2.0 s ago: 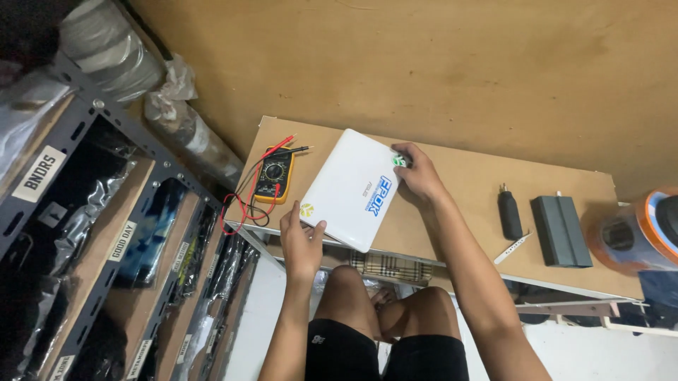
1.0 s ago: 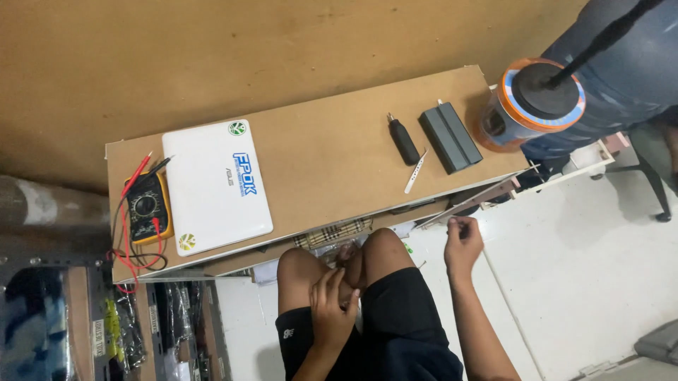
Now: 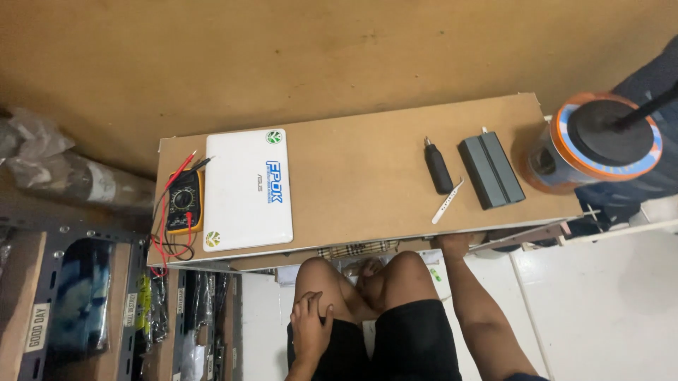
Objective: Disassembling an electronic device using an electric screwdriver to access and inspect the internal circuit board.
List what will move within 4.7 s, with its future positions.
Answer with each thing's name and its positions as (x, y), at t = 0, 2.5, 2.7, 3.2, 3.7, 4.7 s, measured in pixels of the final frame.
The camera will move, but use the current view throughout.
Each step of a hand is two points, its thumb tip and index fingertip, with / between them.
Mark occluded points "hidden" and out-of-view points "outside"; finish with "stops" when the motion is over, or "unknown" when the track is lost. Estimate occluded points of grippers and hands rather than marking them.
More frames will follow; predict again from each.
optical disc drive: hidden (379, 168) (361, 172) (342, 182) (343, 193) (337, 197)
left hand: (331, 307)/(322, 293) (322, 274)/(331, 244) (327, 215)/(334, 193) (320, 201)/(312, 187) (306, 197)/(310, 195) (329, 221)/(298, 196)
right hand: (430, 206)/(442, 199) (390, 180)/(415, 163) (362, 194)/(383, 172) (384, 220)/(397, 197) (372, 214)/(396, 179) (367, 214)/(366, 191)

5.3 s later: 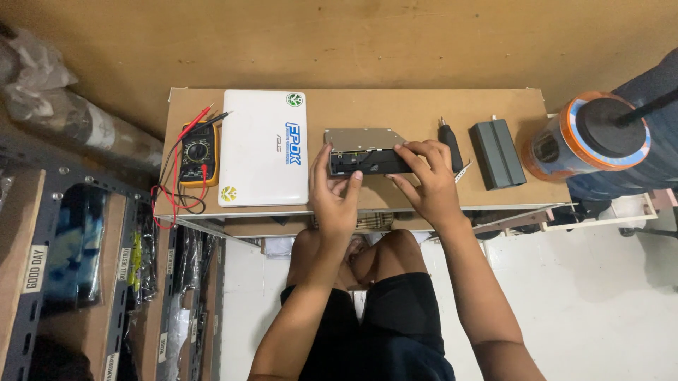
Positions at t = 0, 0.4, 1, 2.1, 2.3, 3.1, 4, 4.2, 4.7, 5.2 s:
optical disc drive: (367, 152) (368, 153) (369, 151) (371, 148) (381, 143) stops
silver metal drive cover plate: (364, 141) (365, 141) (367, 140) (374, 144) (384, 140) stops
black electric screwdriver: (449, 147) (449, 147) (449, 147) (449, 147) (449, 147) (447, 147) (374, 157) (371, 161) (365, 161) (358, 153)
left hand: (357, 174)/(328, 147) (356, 172)/(330, 149) (357, 174)/(334, 154) (364, 173)/(330, 165) (378, 173)/(345, 165) (363, 170)/(344, 151) (357, 180)/(350, 168) stops
right hand: (390, 172)/(396, 147) (398, 165)/(400, 145) (403, 164)/(403, 150) (393, 171)/(407, 154) (407, 159)/(416, 140) (445, 159)/(459, 144) (379, 159)/(374, 146) (376, 162)/(372, 149) (371, 161)/(369, 150) (352, 148)/(371, 148)

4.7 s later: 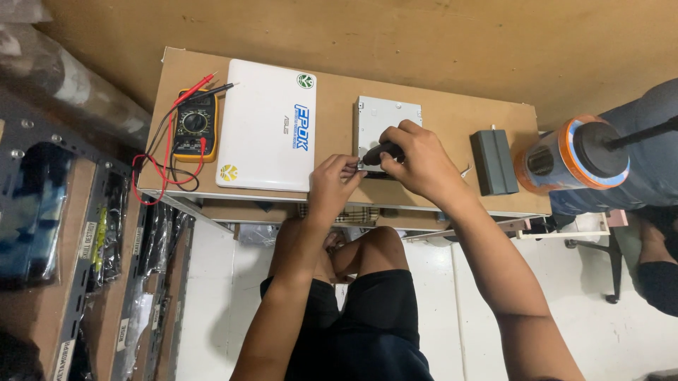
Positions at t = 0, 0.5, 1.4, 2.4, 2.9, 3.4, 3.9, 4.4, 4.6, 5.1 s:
black electric screwdriver: (381, 155) (375, 146) (364, 146) (364, 147) (374, 152) (373, 156) (376, 152) (383, 152) (390, 146) (467, 171)
left hand: (362, 173)/(358, 160) (363, 173)/(355, 164) (380, 168)/(363, 143) (381, 167)/(362, 138) (248, 174)/(214, 159) (351, 172)/(352, 157) (356, 165)/(358, 160) (356, 165)/(360, 157) (357, 166)/(361, 159) (355, 163)/(356, 156)
right hand: (385, 155)/(384, 144) (367, 140)/(385, 142) (369, 145)/(368, 138) (372, 149)/(373, 140) (374, 152)/(370, 143) (375, 168)/(365, 148) (378, 150)/(378, 140) (390, 159)/(378, 143) (395, 156)/(387, 140) (465, 175)/(470, 160)

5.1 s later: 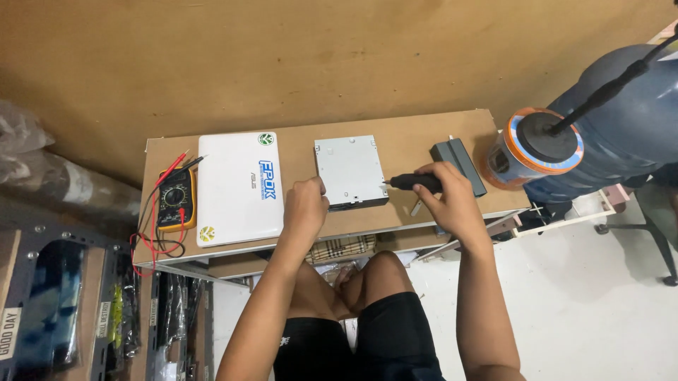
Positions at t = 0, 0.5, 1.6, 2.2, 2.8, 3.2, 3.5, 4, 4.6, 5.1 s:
black electric screwdriver: (415, 183) (426, 196) (412, 157) (394, 129) (392, 128) (390, 128) (391, 125) (382, 125) stops
left hand: (319, 197)/(320, 191) (323, 204)/(324, 182) (322, 198)/(322, 177) (304, 200)/(303, 181) (307, 181)/(307, 167) (345, 158)/(344, 142) (383, 139)/(384, 122) (382, 137)/(388, 130) (385, 142)/(378, 135) (380, 142)/(377, 134)
right hand: (415, 188)/(415, 173) (427, 199)/(430, 187) (413, 159)/(416, 147) (394, 135)/(394, 122) (394, 131)/(393, 121) (392, 130)/(391, 121) (389, 129)/(392, 122) (385, 131)/(380, 122) (379, 131)/(374, 121) (372, 136)/(376, 117)

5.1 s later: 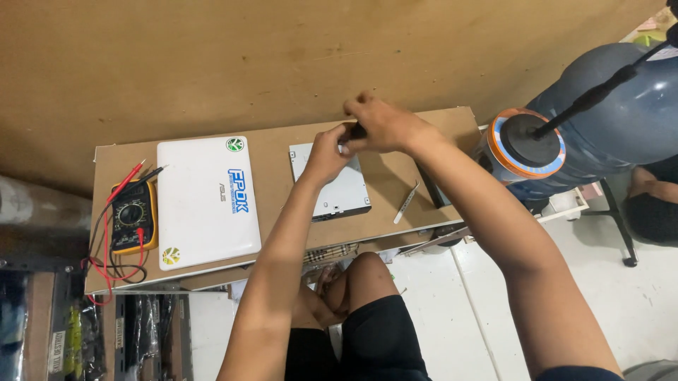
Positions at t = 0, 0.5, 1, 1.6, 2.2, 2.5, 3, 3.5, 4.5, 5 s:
black electric screwdriver: (357, 131) (357, 134) (365, 132) (390, 183) (377, 189) (380, 187) (387, 189) (391, 190) (382, 182) (389, 193)
left hand: (358, 148)/(354, 139) (338, 145)/(349, 132) (350, 149)/(353, 143) (350, 148)/(348, 148) (300, 115)/(295, 118) (278, 202)/(267, 202) (274, 215)/(274, 211) (275, 220)/(282, 196) (413, 180)/(425, 150) (290, 201)/(280, 187)
right hand: (349, 143)/(352, 122) (359, 126)/(358, 120) (360, 137)/(358, 126) (389, 182)/(399, 178) (378, 191)/(389, 186) (383, 189)/(392, 184) (390, 191)/(397, 190) (397, 192)/(402, 191) (413, 194)/(414, 189) (399, 195)/(399, 195)

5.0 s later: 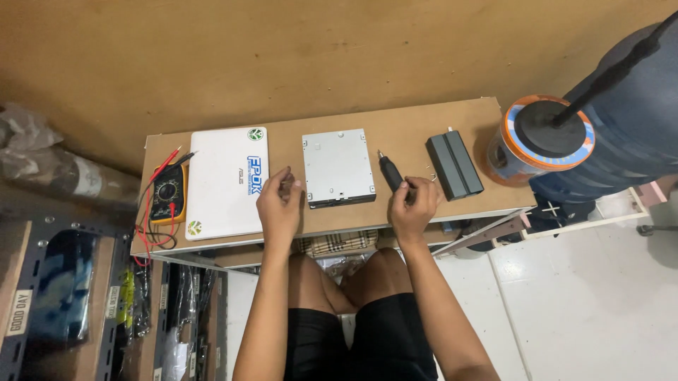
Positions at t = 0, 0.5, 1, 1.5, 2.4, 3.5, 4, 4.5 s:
silver metal drive cover plate: (338, 165) (337, 164) (336, 159) (331, 204) (312, 253) (221, 192) (215, 191) (215, 191)
left hand: (299, 181)/(291, 168) (313, 206)/(303, 187) (311, 193)/(304, 180) (293, 233)/(287, 220) (278, 287)/(269, 255) (211, 227)/(187, 220) (242, 225)/(224, 215) (306, 151)/(300, 137)
right hand: (408, 181)/(407, 181) (360, 198)/(376, 179) (358, 194)/(375, 174) (364, 226)/(364, 218) (371, 256)/(373, 238) (347, 155)/(338, 132) stops

